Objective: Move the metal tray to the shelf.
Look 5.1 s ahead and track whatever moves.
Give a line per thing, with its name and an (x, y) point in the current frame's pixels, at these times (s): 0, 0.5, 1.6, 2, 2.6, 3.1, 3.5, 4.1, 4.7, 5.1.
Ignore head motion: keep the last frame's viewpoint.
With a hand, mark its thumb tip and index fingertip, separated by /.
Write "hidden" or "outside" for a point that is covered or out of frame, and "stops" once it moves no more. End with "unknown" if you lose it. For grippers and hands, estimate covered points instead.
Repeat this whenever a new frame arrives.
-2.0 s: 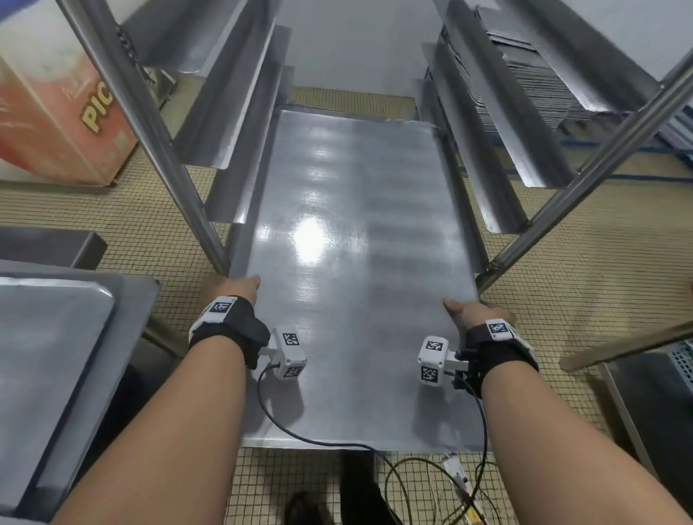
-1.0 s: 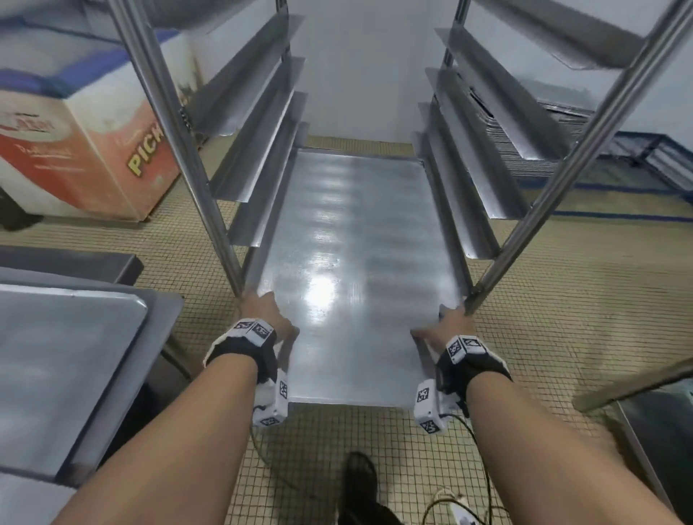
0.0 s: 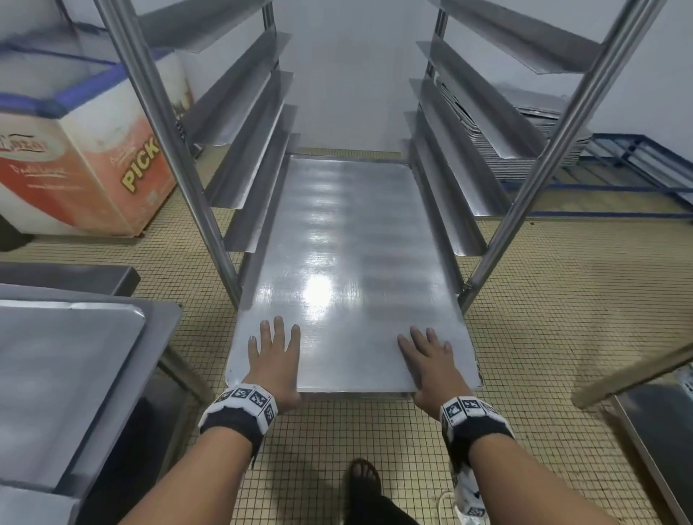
flat metal baking tray: (351, 263) (360, 205) (360, 171) (180, 344) stops
flat metal baking tray: (33, 509) (33, 509) (33, 509) (33, 509) (33, 509) outside outside outside hidden hidden
left hand: (293, 394)/(294, 324) (299, 339)/(300, 280) (302, 286)/(302, 243) (275, 320)/(272, 292) outside outside outside outside unknown
right hand: (418, 389)/(401, 332) (413, 333)/(395, 287) (400, 290)/(390, 250) (376, 304)/(375, 286) (50, 459)/(60, 453) outside outside outside outside outside

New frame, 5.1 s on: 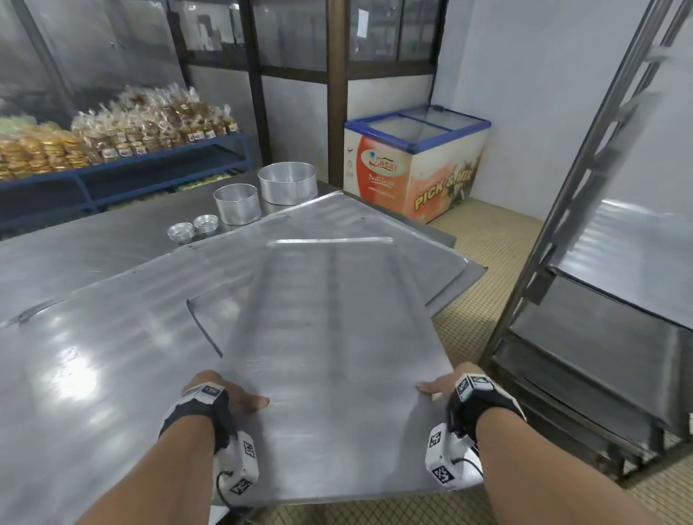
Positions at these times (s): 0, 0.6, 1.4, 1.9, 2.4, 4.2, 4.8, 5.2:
flat metal baking tray: (336, 357) (354, 361) (347, 342) (344, 344) (331, 326) (329, 308) stops
left hand: (274, 406)/(234, 404) (266, 403)/(235, 391) (236, 328)/(211, 315) (216, 346)/(185, 322) (224, 407)/(195, 413) (243, 349)/(234, 354) unknown
right hand: (415, 385)/(451, 388) (419, 427)/(461, 441) (339, 382)/(384, 406) (345, 402)/(361, 406) (357, 402)/(378, 401) (322, 342)/(337, 340) unknown

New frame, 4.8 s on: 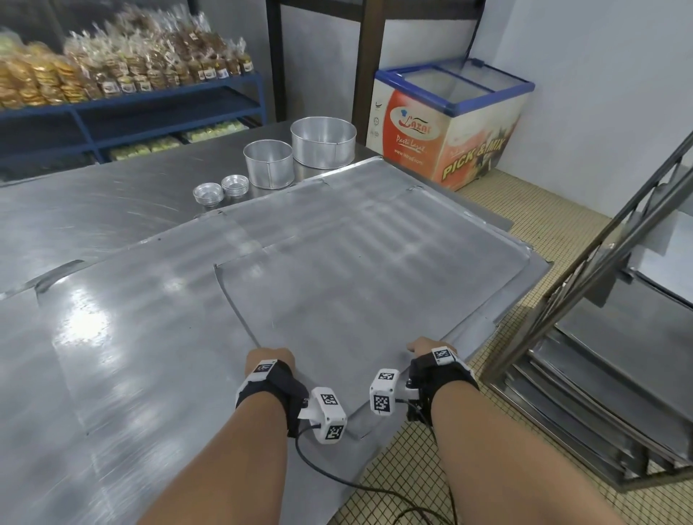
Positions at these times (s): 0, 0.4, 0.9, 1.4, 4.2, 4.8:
flat metal baking tray: (371, 288) (377, 288) (396, 333) (423, 355) (388, 361) (385, 356)

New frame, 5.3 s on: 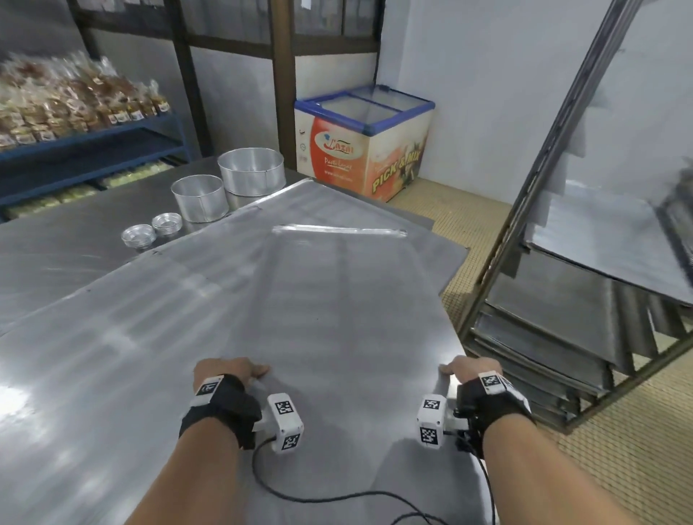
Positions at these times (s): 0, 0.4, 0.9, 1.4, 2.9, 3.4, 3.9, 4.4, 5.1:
flat metal baking tray: (346, 357) (419, 385) (594, 451) outside (648, 271) (632, 253) (641, 239) (660, 226) (657, 223)
right hand: (444, 370)/(465, 374) (541, 427)/(553, 440) outside outside unknown

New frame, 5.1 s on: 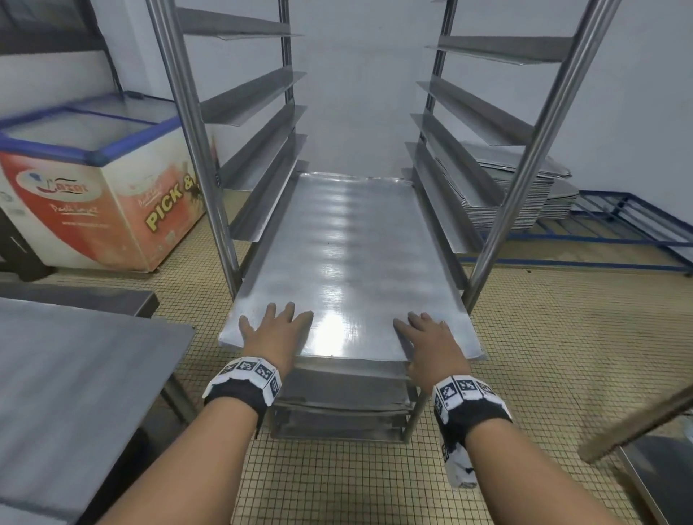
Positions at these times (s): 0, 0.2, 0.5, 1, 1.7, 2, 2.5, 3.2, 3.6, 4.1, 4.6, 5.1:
flat metal baking tray: (353, 260) (353, 245) (355, 227) (354, 215) (354, 213) (333, 223) (333, 223) hidden hidden hidden hidden hidden
left hand: (274, 354)/(307, 312) (275, 335)/(310, 296) (282, 305)/(313, 274) (291, 284)/(316, 257) (296, 300)/(303, 261) (256, 343)/(257, 323) outside unknown
right hand: (411, 359)/(395, 317) (412, 335)/(393, 299) (404, 308)/(390, 278) (400, 289)/(387, 261) (389, 293)/(389, 262) (371, 311)/(375, 287) (104, 519)/(116, 495) outside outside outside outside outside/(34, 509)

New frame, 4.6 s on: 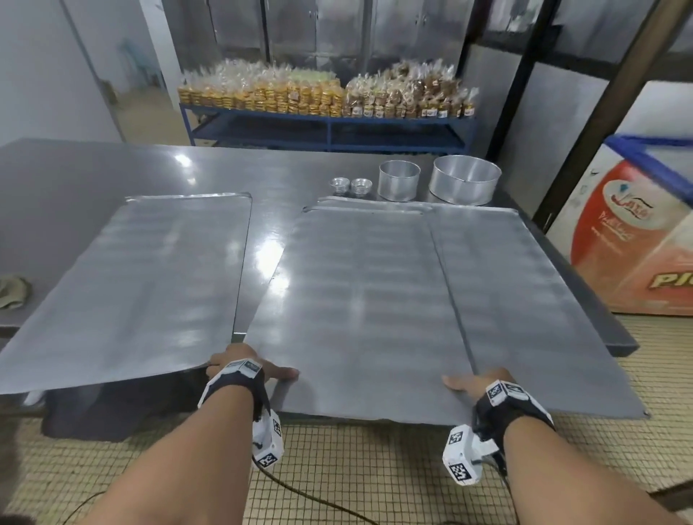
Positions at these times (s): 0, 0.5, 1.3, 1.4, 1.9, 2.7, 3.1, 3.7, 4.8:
flat metal baking tray: (363, 303) (367, 287) (370, 302) (369, 309) (369, 328) (380, 327) (377, 329) (341, 330) outside
left hand: (304, 376)/(247, 371) (309, 346)/(261, 344) (312, 364)/(270, 361) (309, 371)/(267, 371) (299, 368)/(267, 376) (300, 329)/(279, 342) (298, 333)/(281, 343) (279, 305)/(274, 304) (331, 447)/(324, 429)
right hand: (437, 380)/(468, 390) (440, 362)/(470, 371) (448, 377)/(481, 378) (451, 387)/(490, 385) (457, 393)/(493, 399) (440, 347)/(468, 363) (446, 346)/(482, 356) (417, 372)/(439, 396) unknown

